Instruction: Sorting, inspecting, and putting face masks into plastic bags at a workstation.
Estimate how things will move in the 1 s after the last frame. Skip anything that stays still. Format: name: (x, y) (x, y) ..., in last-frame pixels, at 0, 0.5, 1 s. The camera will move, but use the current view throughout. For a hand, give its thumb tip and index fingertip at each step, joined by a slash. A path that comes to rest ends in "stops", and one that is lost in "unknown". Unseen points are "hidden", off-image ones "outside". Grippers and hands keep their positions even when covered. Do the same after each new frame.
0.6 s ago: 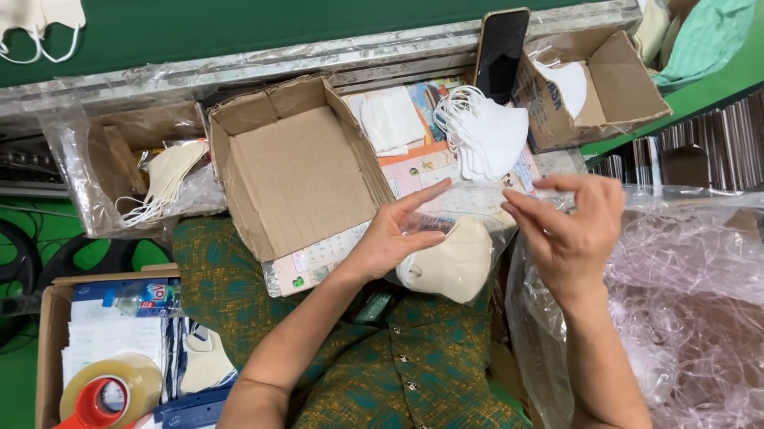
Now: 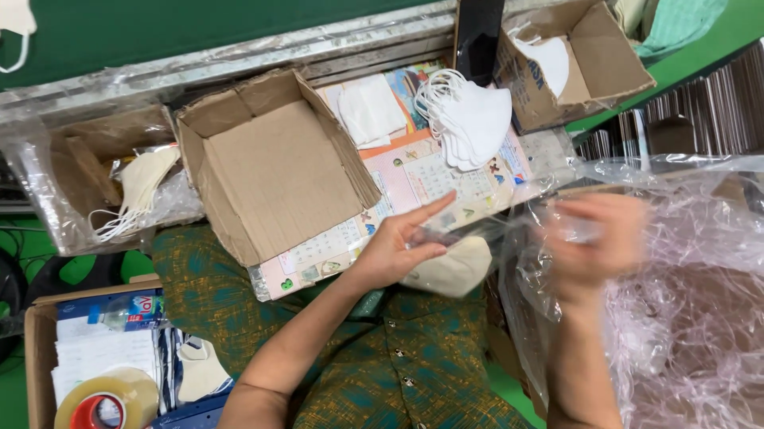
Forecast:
clear plastic bag of cream face masks: (449, 259) (457, 238) (446, 262)
left hand: (445, 256)/(455, 195) (446, 229)/(441, 175) (415, 236)/(428, 204)
right hand: (531, 210)/(554, 209) (697, 304)/(708, 298) (500, 244)/(484, 219)

